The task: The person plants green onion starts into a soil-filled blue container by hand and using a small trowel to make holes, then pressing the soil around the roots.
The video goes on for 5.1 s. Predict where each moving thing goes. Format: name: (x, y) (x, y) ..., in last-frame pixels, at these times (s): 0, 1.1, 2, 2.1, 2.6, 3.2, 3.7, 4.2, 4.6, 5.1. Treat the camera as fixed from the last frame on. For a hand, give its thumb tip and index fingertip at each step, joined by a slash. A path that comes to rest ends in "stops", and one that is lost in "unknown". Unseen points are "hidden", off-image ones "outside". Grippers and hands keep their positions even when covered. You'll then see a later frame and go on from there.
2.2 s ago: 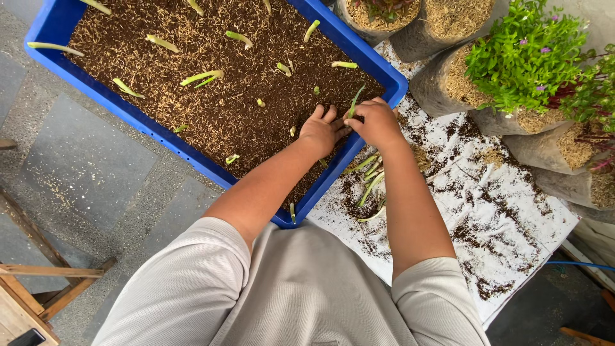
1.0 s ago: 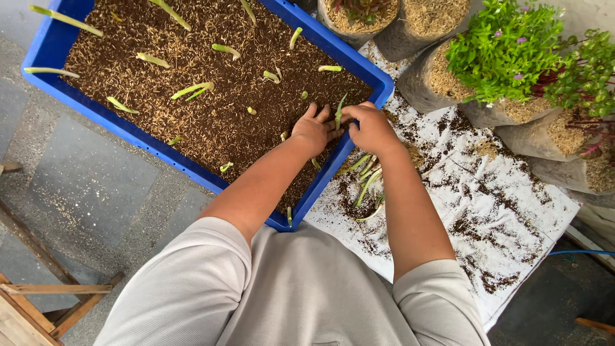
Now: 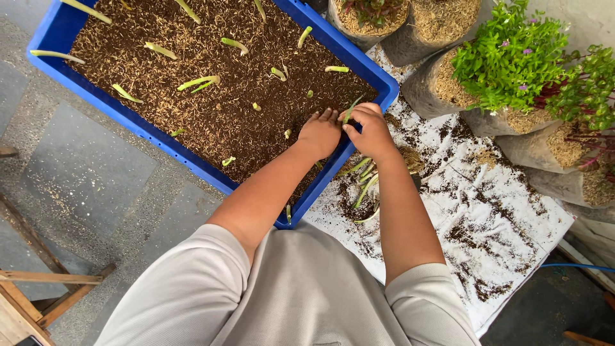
left hand: (330, 134)/(338, 121) (303, 172)/(318, 158) (333, 133)/(331, 121) (336, 131)/(334, 120) (329, 135)/(328, 128) (330, 138)/(329, 141) (328, 125)/(327, 117) (326, 125)/(324, 114) (326, 134)/(333, 128) (310, 139)/(337, 131)
right hand: (344, 124)/(345, 119) (354, 116)/(348, 119) (337, 109)/(346, 115) (336, 107)/(347, 112) (339, 105)/(350, 120) (339, 120)/(349, 127) (345, 118)/(353, 124) (339, 96)/(335, 108) (388, 138)/(372, 135) (394, 201)/(382, 196)

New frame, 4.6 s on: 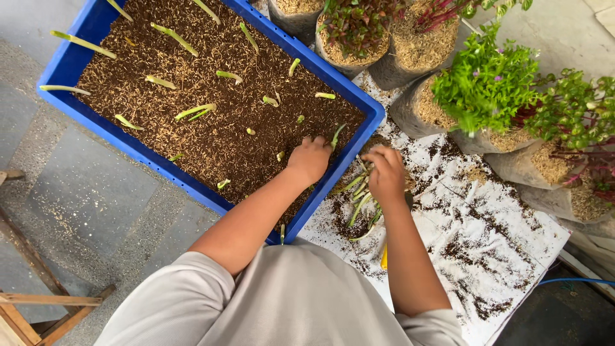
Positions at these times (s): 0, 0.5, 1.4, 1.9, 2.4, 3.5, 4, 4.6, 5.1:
green onion start with a long pale stalk: hidden hidden (387, 203) (387, 203) (387, 203) (387, 203) (387, 203) (385, 212) (407, 226)
left hand: (319, 157)/(326, 151) (305, 163)/(330, 154) (311, 157)/(332, 155) (310, 154)/(334, 153) (296, 157)/(326, 157) (316, 175)/(317, 170) (314, 197)/(324, 186) (326, 219)/(337, 212) (344, 230)/(355, 224)
right hand: (378, 160)/(363, 158) (388, 221)/(376, 217) (334, 217)/(333, 204) (330, 230)/(329, 218) (334, 225)/(333, 212) (337, 221)/(336, 230) (351, 217)/(351, 206) (386, 230)/(386, 223) (415, 244)/(413, 237)

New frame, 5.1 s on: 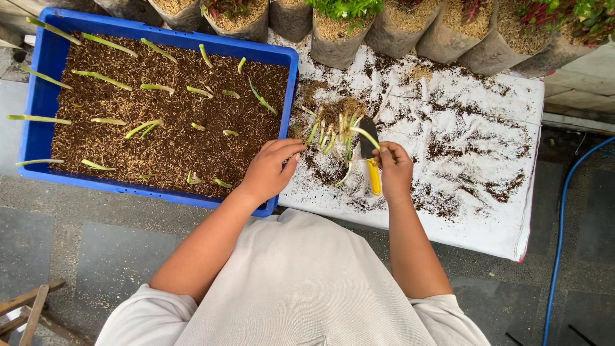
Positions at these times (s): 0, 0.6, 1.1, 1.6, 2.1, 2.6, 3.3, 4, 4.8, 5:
green onion start with a long pale stalk: (367, 137) (355, 147) (362, 132) (334, 122) (307, 108) (311, 102) (275, 79) (275, 86) (271, 78) (271, 77)
left hand: (296, 155)/(305, 148) (329, 157)/(335, 150) (329, 155)/(332, 149) (304, 144)/(306, 134) (274, 130)/(282, 118) (233, 120)/(247, 114) (191, 105)/(207, 102) (102, 172)/(116, 167) (144, 189)/(155, 185) (158, 189)/(167, 185)
right hand: (383, 150)/(378, 145) (362, 147)/(364, 134) (353, 138)/(348, 135) (323, 133)/(321, 129) (299, 123)/(298, 121) (285, 115)/(283, 108) (284, 76)/(284, 78) (288, 77)/(289, 82) (283, 75)/(286, 79) (282, 74)/(286, 77)

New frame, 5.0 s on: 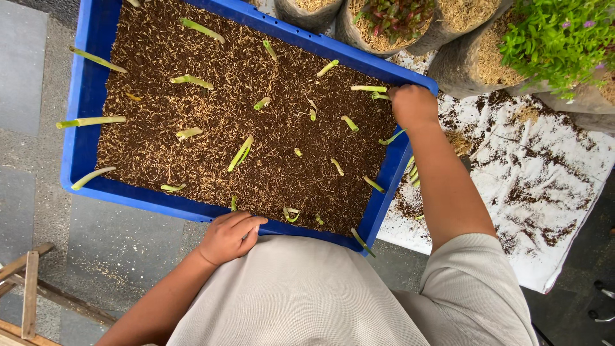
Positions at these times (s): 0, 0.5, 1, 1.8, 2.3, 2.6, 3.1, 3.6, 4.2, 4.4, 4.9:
green onion start with a long pale stalk: (381, 96) (380, 96) (365, 109) (427, 87) (450, 101) (451, 105) (430, 112) (417, 107) (405, 100) (409, 92) (411, 97)
left hand: (256, 226)/(265, 221) (257, 226)/(266, 222) (261, 226)/(267, 222) (264, 230)/(269, 227) (382, 158)/(397, 163) (421, 110)/(427, 111) (411, 103)/(412, 99) (394, 106)/(393, 96) (387, 106)/(390, 104) (385, 107)/(385, 109) (386, 105)/(385, 109)
right hand: (398, 98)/(400, 100) (398, 97)/(402, 105) (388, 106)/(388, 91) (424, 109)/(416, 95) (430, 105)/(436, 100) (425, 104)/(429, 102) (424, 108)/(425, 104) (419, 106)/(418, 101) (445, 130)/(446, 117) (438, 161)/(437, 150) (397, 201)/(395, 196)

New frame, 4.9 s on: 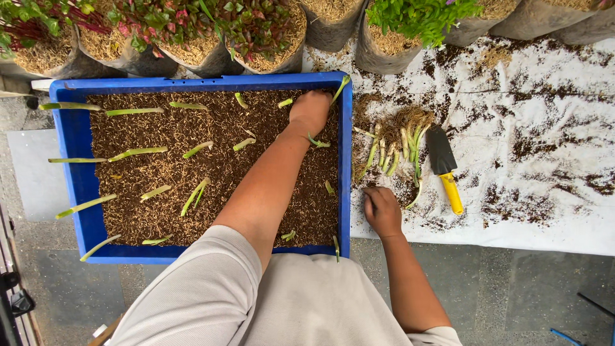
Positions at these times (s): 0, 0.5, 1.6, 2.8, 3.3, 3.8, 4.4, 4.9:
green onion start with a long pale stalk: (340, 89) (339, 92) (337, 90) (344, 96) (334, 96) (333, 101) stops
left hand: (318, 107)/(322, 110) (321, 108)/(322, 108) (322, 108)/(323, 108) (327, 110)/(331, 109) (330, 108)/(331, 108) (327, 109)/(330, 103) (329, 111)/(332, 96) (334, 123)/(336, 98)
right hand: (366, 195)/(362, 190) (364, 194)/(363, 187) (366, 194)/(365, 187) (355, 105)/(360, 88) (333, 96)/(330, 87) (335, 95)/(330, 87) (334, 95)/(329, 87) (329, 98)/(326, 88)

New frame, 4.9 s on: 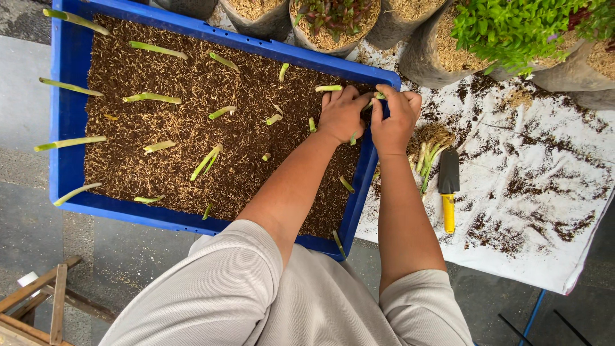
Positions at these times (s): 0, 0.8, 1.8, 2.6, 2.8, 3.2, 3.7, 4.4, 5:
small trowel with a yellow handle: (448, 190) (448, 190) (448, 190) (448, 190) (446, 192) (452, 189) (496, 173) (378, 93) (382, 93)
left hand: (362, 120)/(371, 96) (351, 120)/(356, 109) (350, 130)/(368, 112) (350, 139)/(364, 116) (346, 139)/(360, 115) (344, 136)/(359, 114) (332, 135)/(364, 114) (334, 138)/(363, 113) (339, 137)/(361, 115)
right hand: (376, 96)/(379, 85) (378, 94)/(381, 82) (379, 96)/(381, 85) (438, 146)/(443, 136) (442, 200)/(465, 194) (445, 209)/(463, 207) (515, 184)/(532, 184) (388, 105)/(397, 96) (391, 103)/(401, 92)

